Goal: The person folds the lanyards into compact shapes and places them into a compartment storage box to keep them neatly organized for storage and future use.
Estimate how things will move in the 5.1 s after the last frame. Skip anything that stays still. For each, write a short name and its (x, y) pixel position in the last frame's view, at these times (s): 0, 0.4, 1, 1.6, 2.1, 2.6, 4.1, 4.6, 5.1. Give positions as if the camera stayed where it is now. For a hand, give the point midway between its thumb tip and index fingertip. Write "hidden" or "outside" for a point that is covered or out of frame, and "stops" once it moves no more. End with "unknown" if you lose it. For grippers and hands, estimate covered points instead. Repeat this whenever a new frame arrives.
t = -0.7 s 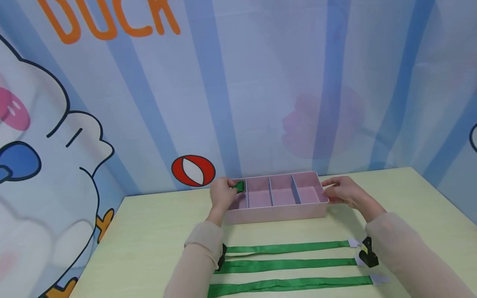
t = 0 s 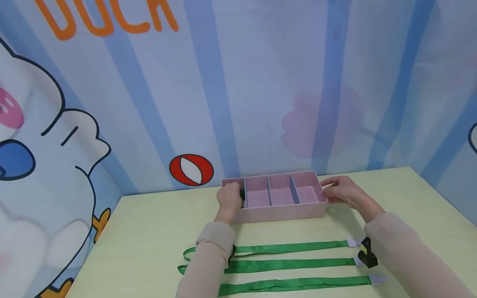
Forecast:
green lanyard with white clip: (273, 248) (273, 248) (273, 248) (273, 248) (273, 248) (272, 248) (269, 234) (272, 229) (272, 222)
left hand: (237, 191) (240, 189) (232, 187) (201, 225) (203, 243) (200, 244) (191, 231) (191, 226) (189, 223)
right hand: (314, 186) (313, 186) (321, 183) (335, 202) (335, 231) (330, 235) (344, 221) (349, 216) (350, 207)

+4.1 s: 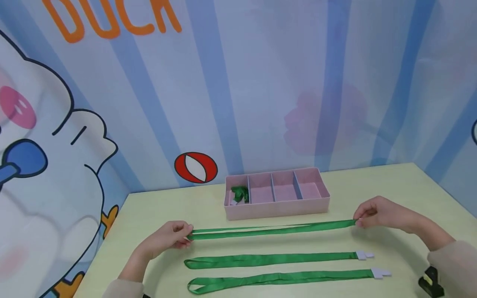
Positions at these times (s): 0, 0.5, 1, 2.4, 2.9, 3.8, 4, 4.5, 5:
green lanyard with white clip: (273, 230) (276, 225) (276, 218) (279, 211) (284, 209) (291, 220) (293, 225) (292, 233) (299, 219)
left hand: (197, 226) (196, 222) (195, 219) (191, 210) (196, 201) (232, 187) (242, 185) (267, 184) (288, 185)
right hand: (346, 217) (351, 211) (352, 203) (356, 191) (360, 184) (343, 176) (335, 176) (314, 180) (299, 185)

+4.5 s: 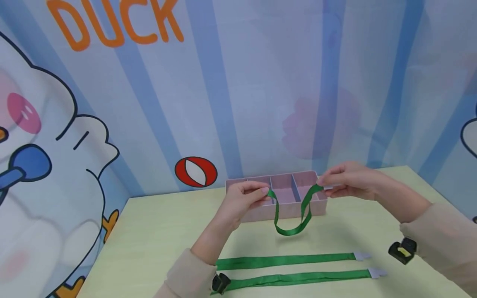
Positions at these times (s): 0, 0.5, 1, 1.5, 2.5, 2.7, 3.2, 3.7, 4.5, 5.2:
green lanyard with white clip: (291, 233) (297, 219) (299, 219) (300, 216) (302, 217) (301, 217) (303, 210) (294, 208) (290, 213) (286, 214)
left hand: (266, 185) (286, 186) (290, 187) (293, 191) (288, 188) (289, 187) (276, 186) (252, 194) (248, 205) (244, 209)
right hand: (311, 181) (297, 186) (292, 187) (290, 184) (294, 188) (292, 198) (302, 208) (325, 209) (330, 204) (321, 201)

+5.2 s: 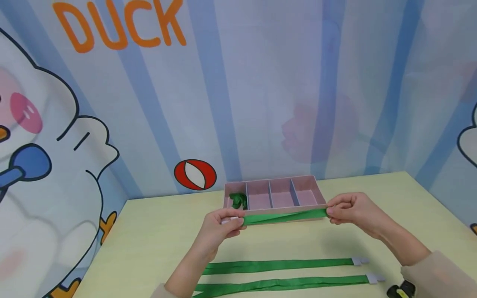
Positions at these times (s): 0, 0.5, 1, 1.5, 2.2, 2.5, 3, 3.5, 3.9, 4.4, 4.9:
green lanyard with white clip: (285, 217) (285, 218) (286, 218) (287, 218) (287, 219) (288, 221) (288, 220) (292, 229) (292, 219) (292, 218) (296, 219)
left hand: (243, 211) (244, 215) (246, 213) (255, 209) (277, 208) (280, 209) (279, 208) (279, 208) (276, 207) (274, 207) (281, 218)
right hand: (320, 205) (322, 206) (321, 206) (313, 200) (288, 206) (283, 207) (282, 207) (279, 211) (283, 215) (291, 212) (296, 203)

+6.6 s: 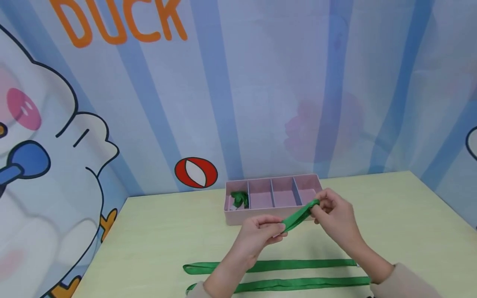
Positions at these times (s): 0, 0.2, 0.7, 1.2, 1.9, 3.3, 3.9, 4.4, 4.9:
green lanyard with white clip: (299, 216) (299, 213) (290, 220) (288, 221) (291, 217) (288, 218) (292, 220) stops
left hand: (281, 216) (279, 214) (269, 214) (268, 216) (273, 214) stops
right hand: (305, 199) (304, 196) (302, 216) (300, 213) (301, 207) (295, 211) (304, 214) (294, 222) (305, 213)

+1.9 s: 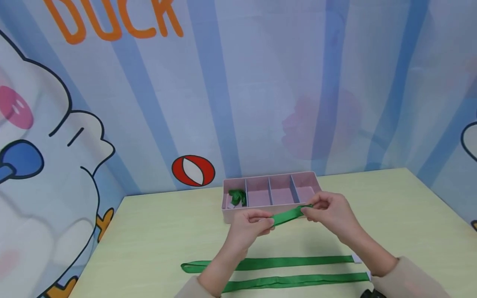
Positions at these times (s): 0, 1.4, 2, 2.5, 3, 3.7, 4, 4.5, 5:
green lanyard with white clip: (288, 215) (286, 216) (290, 218) (287, 219) (290, 218) (289, 223) (293, 221) (299, 217) (296, 213)
left hand: (271, 212) (272, 210) (276, 213) (276, 211) (274, 212) (272, 213) (273, 214) (286, 212) (287, 209)
right hand: (298, 205) (293, 209) (302, 212) (292, 220) (303, 211) (296, 217) (299, 212) (310, 209) (294, 213)

